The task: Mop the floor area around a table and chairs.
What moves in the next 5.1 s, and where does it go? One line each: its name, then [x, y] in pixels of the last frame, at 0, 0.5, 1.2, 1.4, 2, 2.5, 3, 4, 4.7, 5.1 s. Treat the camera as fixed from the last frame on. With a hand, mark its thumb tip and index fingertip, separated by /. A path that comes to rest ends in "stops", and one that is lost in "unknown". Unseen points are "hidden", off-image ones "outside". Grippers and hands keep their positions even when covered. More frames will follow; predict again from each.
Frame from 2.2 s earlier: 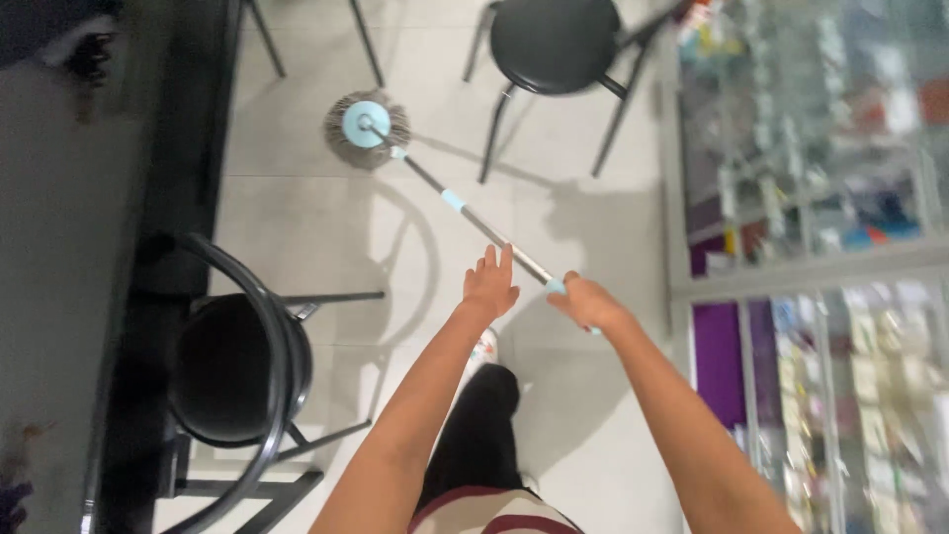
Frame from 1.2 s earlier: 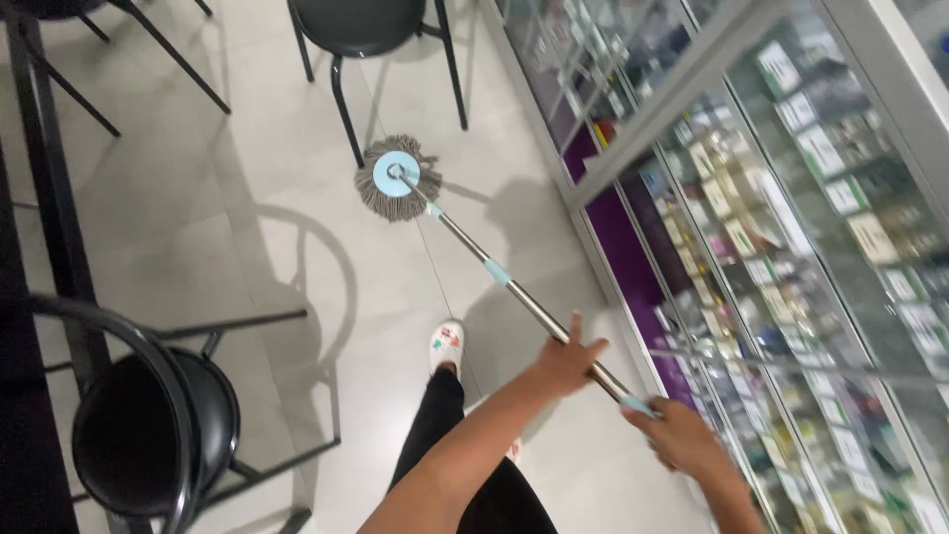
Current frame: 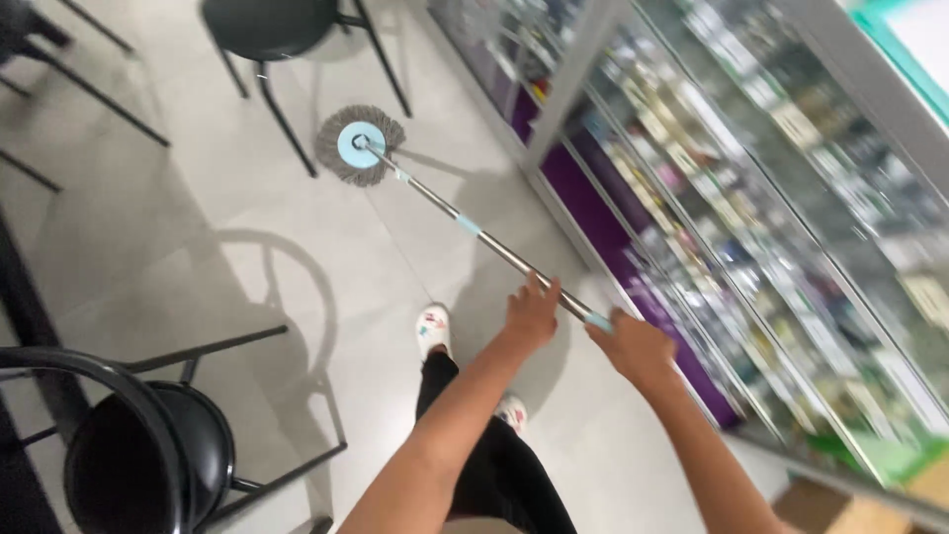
spin mop with light blue head and steel handle: [469, 225] [562, 266] [437, 107] [438, 85] [523, 181] [495, 282] [382, 207] [508, 266] [344, 308] [239, 220]
left hand: [554, 324]/[554, 278] [661, 376]/[661, 350] [470, 225]/[465, 196] [442, 250]/[435, 228] [580, 261]/[602, 224] [595, 374]/[581, 368] [423, 287]/[430, 263] [613, 330]/[618, 313] [419, 380]/[412, 341] [305, 389]/[289, 362]
right hand: [587, 328]/[613, 328] [706, 408]/[735, 420] [487, 205]/[506, 207] [482, 168]/[502, 169] [609, 289]/[619, 269] [619, 399]/[615, 364] [413, 318]/[421, 300] [668, 373]/[649, 332] [448, 396]/[449, 375] [319, 277]/[324, 276]

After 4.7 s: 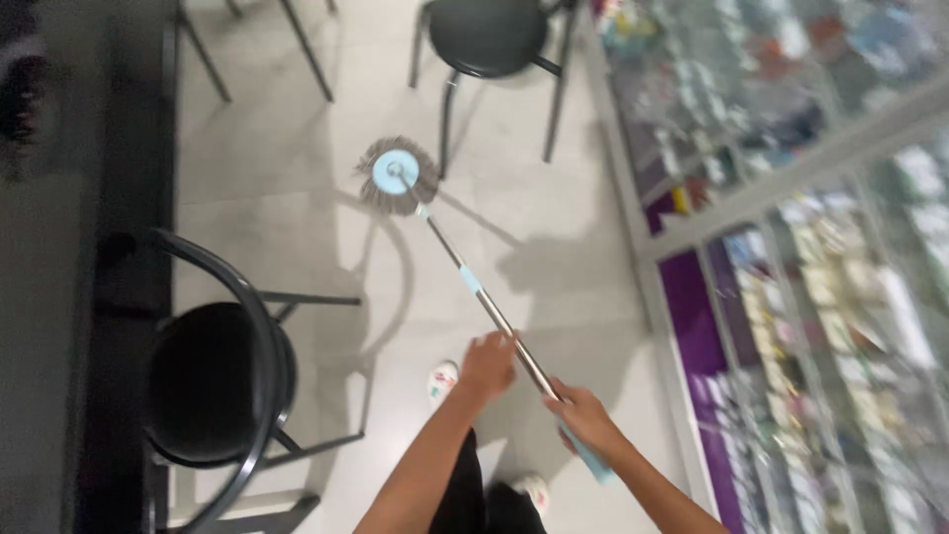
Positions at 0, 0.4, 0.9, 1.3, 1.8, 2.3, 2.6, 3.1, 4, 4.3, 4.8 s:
spin mop with light blue head and steel handle: [470, 279] [405, 165] [507, 223] [661, 331] [489, 349] [276, 336] [364, 314] [600, 289] [514, 244] [429, 214] [462, 223]
black round-seat chair with curved backrest: [488, 31] [488, 31] [488, 31] [488, 31] [488, 31] [488, 31] [488, 31] [488, 31] [488, 31] [488, 31] [450, 147]
left hand: [507, 370]/[513, 333] [408, 336]/[400, 306] [571, 320]/[577, 274] [812, 410]/[804, 385] [613, 360]/[603, 347] [362, 386]/[322, 356] [459, 343]/[427, 302] [735, 301]/[709, 284] [586, 225]/[570, 220] [482, 164]/[464, 166] [515, 191]/[488, 145]
right hand: [546, 399]/[545, 379] [452, 241]/[454, 242] [605, 318]/[621, 303] [886, 452]/[890, 431] [662, 387]/[671, 368] [384, 354]/[401, 340] [490, 325]/[517, 314] [819, 322]/[854, 296] [590, 149]/[597, 132] [620, 73]/[620, 95] [559, 115]/[595, 84]

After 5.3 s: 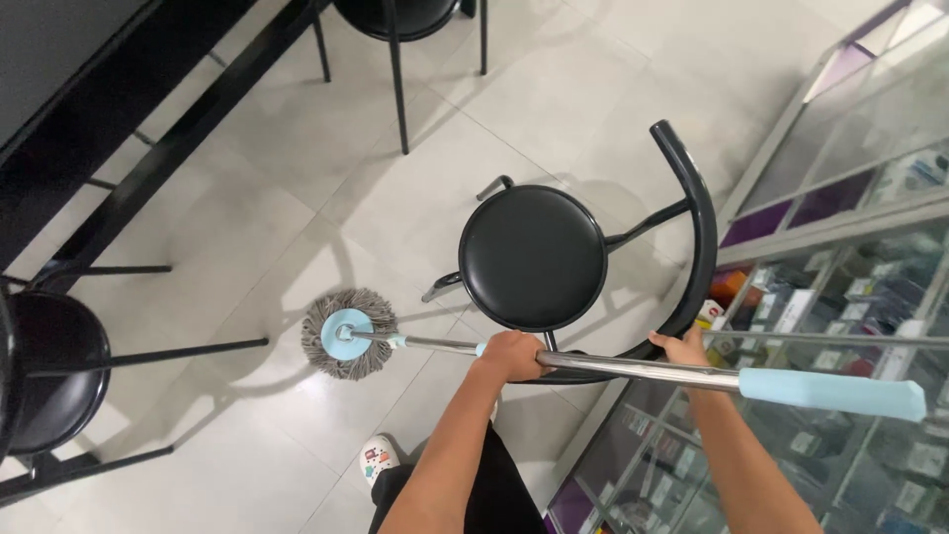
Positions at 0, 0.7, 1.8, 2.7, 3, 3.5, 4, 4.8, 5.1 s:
spin mop with light blue head and steel handle: [486, 350] [396, 322] [21, 284] outside outside outside outside [35, 225] [168, 197]
black round-seat chair with curved backrest: [532, 257] [445, 221] [321, 196] [231, 160] [222, 154] [228, 165] [222, 151] [221, 152] [228, 147]
left hand: [550, 368]/[540, 363] [418, 326]/[412, 319] outside/[9, 258] outside outside outside outside/[3, 232] [48, 206]/[61, 228] [182, 198]/[182, 196]
right hand: [650, 328]/[673, 317] [544, 262]/[552, 259] [351, 245]/[353, 256] [242, 199]/[254, 206] [243, 194]/[261, 203] [253, 192]/[273, 205] [248, 180]/[294, 180] [271, 176]/[296, 183] [205, 100]/[235, 87]

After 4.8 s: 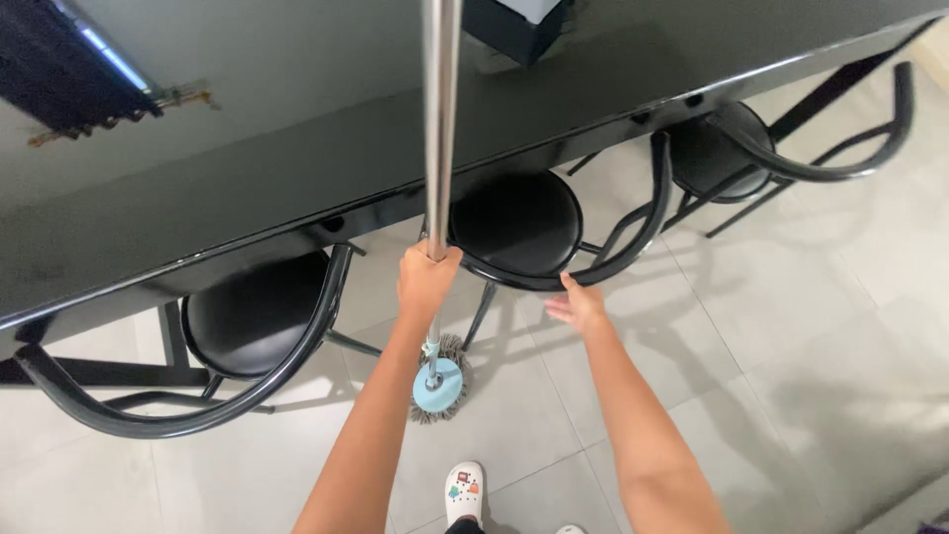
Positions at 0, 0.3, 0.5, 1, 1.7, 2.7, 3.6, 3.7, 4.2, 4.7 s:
spin mop with light blue head and steel handle: [436, 255] [522, 274] [586, 391] outside outside outside outside outside outside outside
black round-seat chair with curved backrest: [515, 223] [611, 325] stops
left hand: [457, 248]/[446, 265] [538, 284]/[529, 277] [611, 400]/[601, 384] outside outside outside outside outside outside outside
right hand: [562, 273]/[565, 281] [658, 252]/[654, 237] outside outside outside outside outside outside outside outside

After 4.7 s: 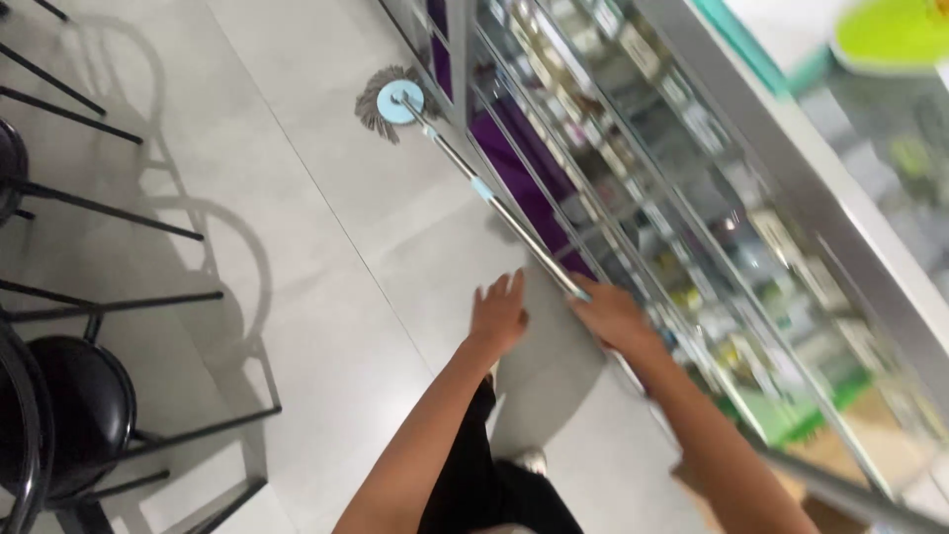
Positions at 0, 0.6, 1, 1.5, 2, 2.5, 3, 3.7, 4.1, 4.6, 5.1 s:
spin mop with light blue head and steel handle: [482, 188] [479, 150] [576, 215] [555, 312] [289, 207] [355, 231] [491, 349] [239, 293] [198, 272] [365, 313] [321, 381]
left hand: [523, 313]/[518, 269] [516, 292]/[506, 253] [649, 304]/[660, 284] [698, 408]/[696, 382] [397, 342]/[370, 302] [473, 325]/[455, 268] [659, 373]/[647, 363] [363, 413]/[341, 382] [354, 394]/[334, 365] [507, 319]/[491, 287] [459, 370]/[448, 357]
right hand: [572, 299]/[574, 273] [549, 237]/[559, 246] [702, 344]/[703, 321] [763, 453]/[746, 409] [398, 275]/[408, 262] [483, 299]/[483, 278] [713, 432]/[703, 383] [381, 312]/[383, 293] [327, 297]/[337, 283] [537, 357]/[535, 320] [480, 432]/[474, 400]

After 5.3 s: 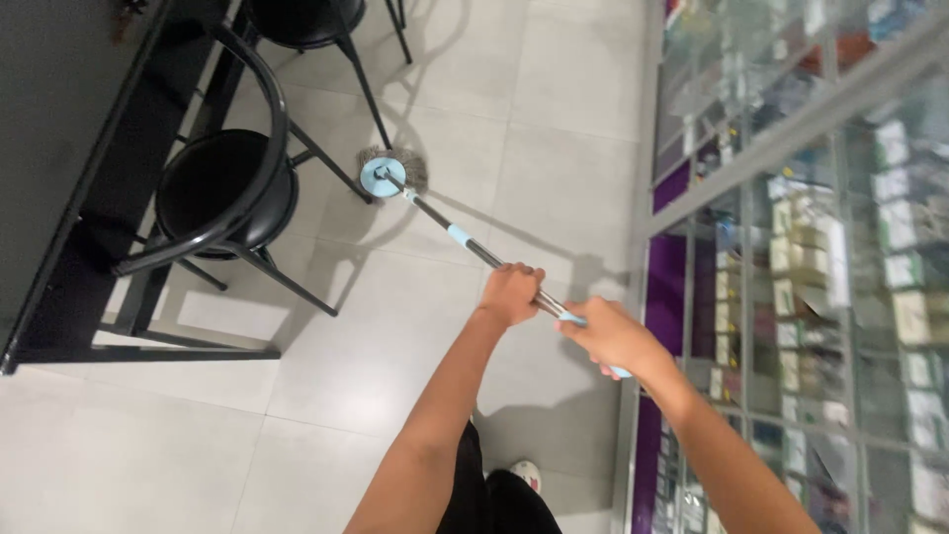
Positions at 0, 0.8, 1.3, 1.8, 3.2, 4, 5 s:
spin mop with light blue head and steel handle: [458, 234] [308, 142] [407, 214] [515, 310] [187, 334] [227, 300] [293, 376]
black round-seat chair with curved backrest: [225, 193] [225, 193] [225, 193] [225, 193] [225, 193] [236, 139] [455, 142]
left hand: [535, 302]/[534, 289] [352, 282]/[330, 242] [480, 315]/[470, 269] [643, 345]/[634, 323] [212, 243]/[196, 254] [260, 234]/[244, 240] [359, 323]/[348, 328]
right hand: [558, 327]/[558, 309] [366, 202]/[381, 196] [509, 282]/[520, 277] [711, 396]/[705, 361] [334, 176]/[353, 186] [370, 155]/[366, 162] [590, 167]/[581, 171]

